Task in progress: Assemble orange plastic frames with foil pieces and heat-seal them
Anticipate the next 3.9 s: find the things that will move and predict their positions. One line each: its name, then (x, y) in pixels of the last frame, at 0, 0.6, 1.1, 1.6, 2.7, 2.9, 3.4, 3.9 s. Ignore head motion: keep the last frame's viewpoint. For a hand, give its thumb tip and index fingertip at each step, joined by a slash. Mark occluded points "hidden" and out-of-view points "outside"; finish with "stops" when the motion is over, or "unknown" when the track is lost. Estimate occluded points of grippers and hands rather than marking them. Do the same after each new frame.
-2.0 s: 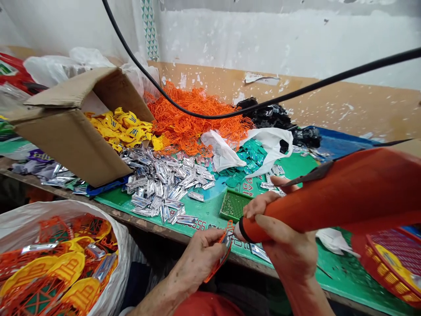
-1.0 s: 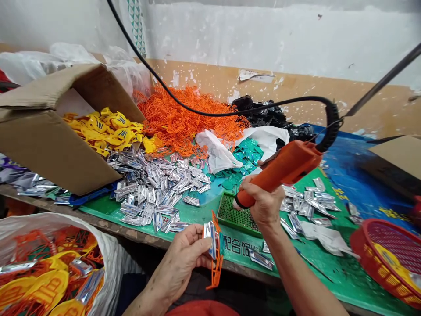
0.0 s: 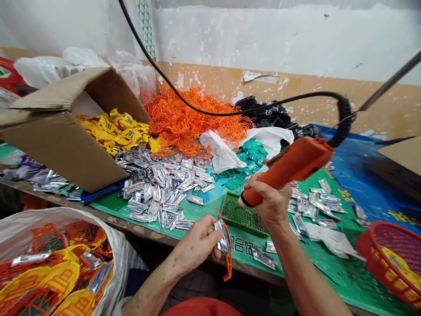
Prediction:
orange electric screwdriver: (288, 169) (331, 197) (329, 196) (329, 205) (331, 203) (334, 204) (334, 190) (331, 149)
orange plastic frame with silver foil pieces: (225, 244) (228, 244) (229, 245) hidden (230, 244) (231, 244) (232, 247) (231, 237)
right hand: (251, 180)/(255, 178) (269, 216)/(280, 181) (258, 217)/(270, 179) (251, 220)/(271, 181) (256, 221)/(274, 184) (258, 221)/(276, 185) (268, 213)/(279, 177) (267, 209)/(313, 176)

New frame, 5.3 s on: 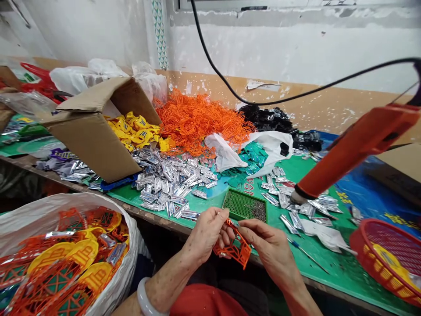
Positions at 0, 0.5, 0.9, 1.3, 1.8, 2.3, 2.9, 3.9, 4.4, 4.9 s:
orange plastic frame with silver foil pieces: (234, 244) (234, 248) (234, 248) (235, 251) (237, 250) (236, 250) (235, 252) (236, 253) stops
left hand: (232, 208)/(229, 218) (235, 211)/(231, 220) (235, 212)/(231, 220) (236, 214)/(232, 222) (236, 219)/(236, 217) (236, 222)/(236, 221) (237, 224)/(234, 226) (239, 224)/(236, 226) (238, 226)/(235, 230) (243, 229)/(239, 230)
right hand: (240, 228)/(237, 228) (239, 232)/(232, 233) (240, 233)/(233, 234) (240, 234)/(233, 236) (242, 235)/(235, 237) (242, 236)/(234, 234) (242, 237)/(234, 237) (245, 239)/(236, 239) (243, 239)/(237, 242) (243, 242)/(239, 244)

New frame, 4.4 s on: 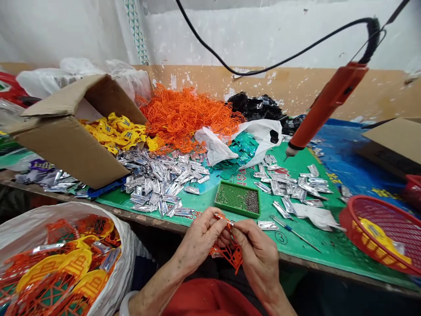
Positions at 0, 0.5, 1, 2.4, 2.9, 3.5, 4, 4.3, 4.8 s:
orange plastic frame with silver foil pieces: (228, 246) (229, 248) (231, 250) (229, 250) (219, 247) (213, 226) (219, 224) stops
left hand: (229, 218)/(227, 222) (233, 220)/(231, 222) (236, 223)/(233, 223) (228, 266)/(241, 250) (216, 257)/(227, 267) (219, 252)/(228, 247) (223, 247)/(231, 240) (223, 249)/(230, 246) (224, 249)/(231, 244)
right hand: (235, 230)/(229, 234) (234, 233)/(230, 236) (236, 231)/(235, 240) (232, 266)/(227, 236) (228, 250)/(223, 239) (229, 251)/(229, 228) (233, 249)/(236, 224) (233, 247)/(235, 223) (233, 245)/(237, 219)

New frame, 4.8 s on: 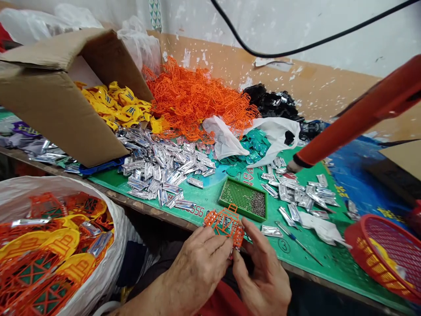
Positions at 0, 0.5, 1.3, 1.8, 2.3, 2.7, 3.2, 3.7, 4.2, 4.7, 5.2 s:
orange plastic frame with silver foil pieces: (225, 226) (226, 229) (234, 250) (239, 253) (238, 250) (237, 255) (245, 274) (232, 250) (237, 251) (238, 245) (242, 250)
left hand: (231, 255)/(238, 249) (234, 259)/(241, 253) (241, 285)/(233, 294) (247, 288)/(239, 299) (243, 282)/(236, 295) (239, 288)/(232, 297) (238, 283)/(244, 299) (218, 242)/(223, 248) (231, 263)/(236, 275) (244, 277)/(248, 273) (243, 283)/(248, 287)
right hand: (239, 250)/(249, 225) (241, 257)/(249, 231) (244, 290)/(240, 277) (252, 298)/(245, 288) (250, 289)/(243, 283) (247, 295)/(245, 291) (243, 311)/(237, 267) (258, 269)/(258, 230) (248, 267)/(244, 244) (253, 284)/(245, 276) (253, 290)/(248, 284)

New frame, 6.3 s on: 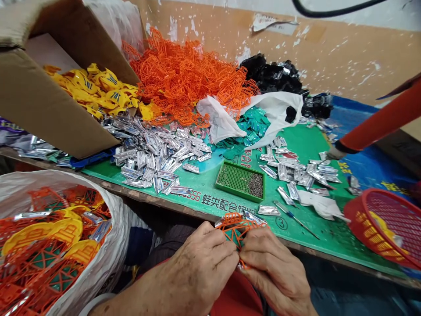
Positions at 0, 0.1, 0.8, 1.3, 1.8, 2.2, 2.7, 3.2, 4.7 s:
orange plastic frame with silver foil pieces: (238, 232) (238, 233) (241, 231) (242, 229) (237, 233) (229, 229) (223, 232) (223, 228) (231, 218)
left hand: (229, 265)/(233, 277) (230, 264)/(232, 278) (234, 262)/(239, 271) (234, 257)/(240, 261) (228, 257)/(227, 276) (222, 237)/(226, 252) (224, 226)/(234, 239) (219, 220)/(226, 232) (231, 211)/(236, 222)
right hand: (245, 267)/(238, 265) (245, 267)/(238, 266) (248, 264)/(241, 264) (249, 260)/(243, 260) (241, 260)/(238, 256) (226, 243)/(228, 228) (228, 227)/(227, 217) (401, 148)/outside (287, 162)/(296, 158)

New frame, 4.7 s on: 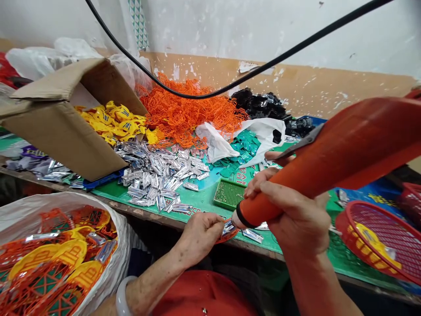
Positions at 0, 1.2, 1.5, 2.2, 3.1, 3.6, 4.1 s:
orange electric screwdriver: (332, 160) (325, 165) (327, 168) (338, 186) (343, 175) (342, 147) (341, 123)
orange plastic frame with silver foil pieces: (228, 232) (226, 232) (227, 233) (222, 233) (229, 222) (236, 215) (238, 216)
left hand: (227, 225)/(232, 236) (224, 227)/(230, 238) (225, 227)/(231, 236) (225, 223)/(228, 232) (232, 235)/(239, 225) (223, 234)/(238, 228) (234, 242)/(244, 238)
right hand: (259, 181)/(265, 177) (253, 188)/(261, 185) (251, 190)/(262, 180) (245, 199)/(258, 181) (301, 174)/(320, 159) unknown

